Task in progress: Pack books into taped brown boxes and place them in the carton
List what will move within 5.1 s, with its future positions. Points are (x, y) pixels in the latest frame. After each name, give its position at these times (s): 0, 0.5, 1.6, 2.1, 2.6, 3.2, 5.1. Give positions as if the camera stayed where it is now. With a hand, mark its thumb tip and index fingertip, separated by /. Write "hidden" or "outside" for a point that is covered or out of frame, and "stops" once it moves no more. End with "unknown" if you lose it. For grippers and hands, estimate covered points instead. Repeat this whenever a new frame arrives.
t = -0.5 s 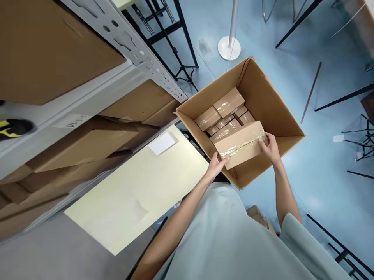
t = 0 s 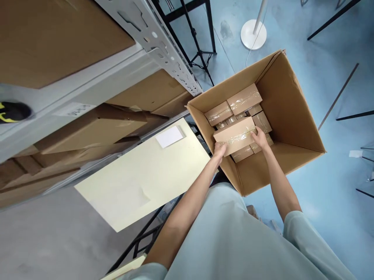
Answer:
small taped brown box: (235, 136) (230, 130) (235, 135) stops
right hand: (249, 131)/(251, 126) (242, 133)/(244, 127) outside outside outside outside outside

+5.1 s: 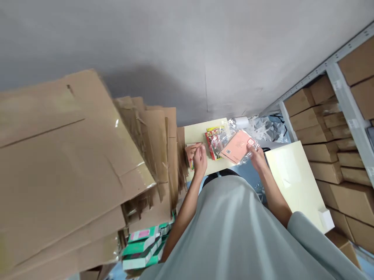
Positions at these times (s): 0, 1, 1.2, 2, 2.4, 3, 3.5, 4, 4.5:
pink book in clear bag: (238, 145) (278, 173) (270, 169) (221, 148) (232, 148) (287, 180) (311, 192) (324, 193) (321, 186)
pink book in clear bag: (228, 156) (261, 175) (254, 173) (211, 148) (215, 148) stops
right hand: (247, 144)/(245, 140) (300, 174)/(290, 168) (290, 169)/(280, 163) (228, 141)/(228, 144) (239, 143)/(237, 143) (310, 185)/(299, 181) (333, 201)/(321, 195) (340, 203)/(327, 193) (346, 202)/(331, 194)

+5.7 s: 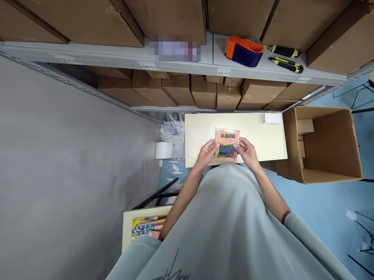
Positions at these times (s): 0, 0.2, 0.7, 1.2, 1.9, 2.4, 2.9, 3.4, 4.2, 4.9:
pink book in clear bag: (227, 145) (232, 145) (249, 140) (251, 143) (221, 149) (196, 134) (193, 126) stops
white foam wrap sheet: (198, 142) (198, 142) (198, 142) (198, 142) (198, 142) (198, 142) (198, 142) (198, 142) (209, 149) (241, 139)
left hand: (221, 143)/(222, 144) (228, 144)/(226, 139) (251, 142)/(243, 136) (255, 145)/(250, 147) (213, 140)/(213, 139) (190, 134)/(190, 130) (188, 125)/(187, 123) (181, 146)/(181, 144) (185, 159)/(186, 160) (229, 147)/(228, 149)
right hand: (234, 145)/(233, 139) (241, 144)/(238, 139) (259, 138)/(254, 135) (262, 142)/(260, 144) (227, 140)/(225, 141) (201, 131)/(204, 129) (197, 124)/(198, 123) (223, 136)/(227, 135) (229, 149)/(233, 154) (273, 140)/(276, 146)

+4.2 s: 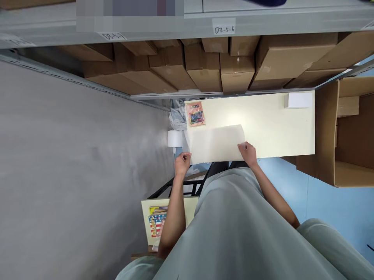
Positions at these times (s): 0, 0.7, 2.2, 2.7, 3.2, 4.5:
pink book in clear bag: (196, 114) (196, 114) (195, 113) (200, 104) (268, 130) (279, 130)
white foam wrap sheet: (215, 144) (254, 133) (236, 134) (236, 134) (236, 134) (247, 134)
left hand: (189, 154)/(191, 155) (239, 142)/(238, 144) (189, 119)/(188, 116) (195, 110)/(194, 107) (260, 135)/(258, 132) (270, 137)/(272, 131)
right hand: (239, 144)/(244, 150) (300, 133)/(303, 140) (203, 115)/(205, 114) (197, 106)/(203, 109) (271, 131)/(271, 131) (294, 130)/(292, 132)

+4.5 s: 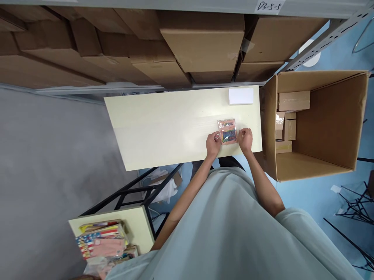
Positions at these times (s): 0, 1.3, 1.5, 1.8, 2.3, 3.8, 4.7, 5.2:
pink book in clear bag: (227, 131) (209, 134) (209, 134) (210, 134) (198, 135) (207, 135) (219, 136) (219, 136)
white foam wrap sheet: (190, 138) (169, 141) (169, 140) (170, 140) (162, 141) (162, 143) (166, 142) (166, 142)
left hand: (218, 139)/(220, 132) (198, 134)/(198, 136) (198, 134)/(195, 134) (200, 135)/(201, 128) (193, 136)/(195, 132) (198, 143)/(199, 133) (207, 125)/(210, 117) (192, 38)/(197, 20)
right hand: (241, 131)/(240, 133) (217, 134)/(218, 132) (214, 135)/(216, 133) (214, 136)/(216, 135) (195, 141)/(197, 138) (208, 136)/(213, 138) (229, 118)/(229, 114) (233, 27)/(230, 18)

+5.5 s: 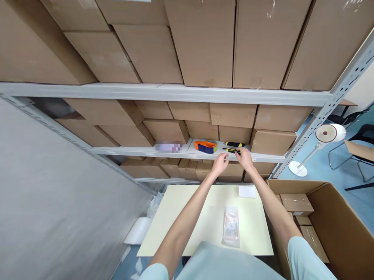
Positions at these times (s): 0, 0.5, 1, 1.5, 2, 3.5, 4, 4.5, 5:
white foam wrap sheet: (193, 226) (193, 226) (193, 226) (193, 226) (196, 224) (192, 226) (192, 227) (190, 226) (186, 228)
yellow and black utility knife: (232, 150) (230, 152) (229, 185) (231, 217) (230, 212) (227, 227) (228, 233) (226, 233) (222, 247)
left hand: (228, 159)/(230, 155) (227, 160)/(229, 156) (230, 188)/(231, 187) (232, 223)/(232, 224) (221, 209)/(221, 209) (223, 207)/(221, 208) (223, 207)/(220, 208) (224, 220)/(220, 210) (225, 220)/(221, 210)
right hand: (237, 153)/(235, 150) (235, 155)/(234, 152) (234, 188)/(234, 184) (233, 224)/(234, 218) (232, 219)/(233, 212) (233, 236)/(230, 227) (235, 246)/(230, 235) (229, 248)/(227, 235) (223, 268)/(224, 248)

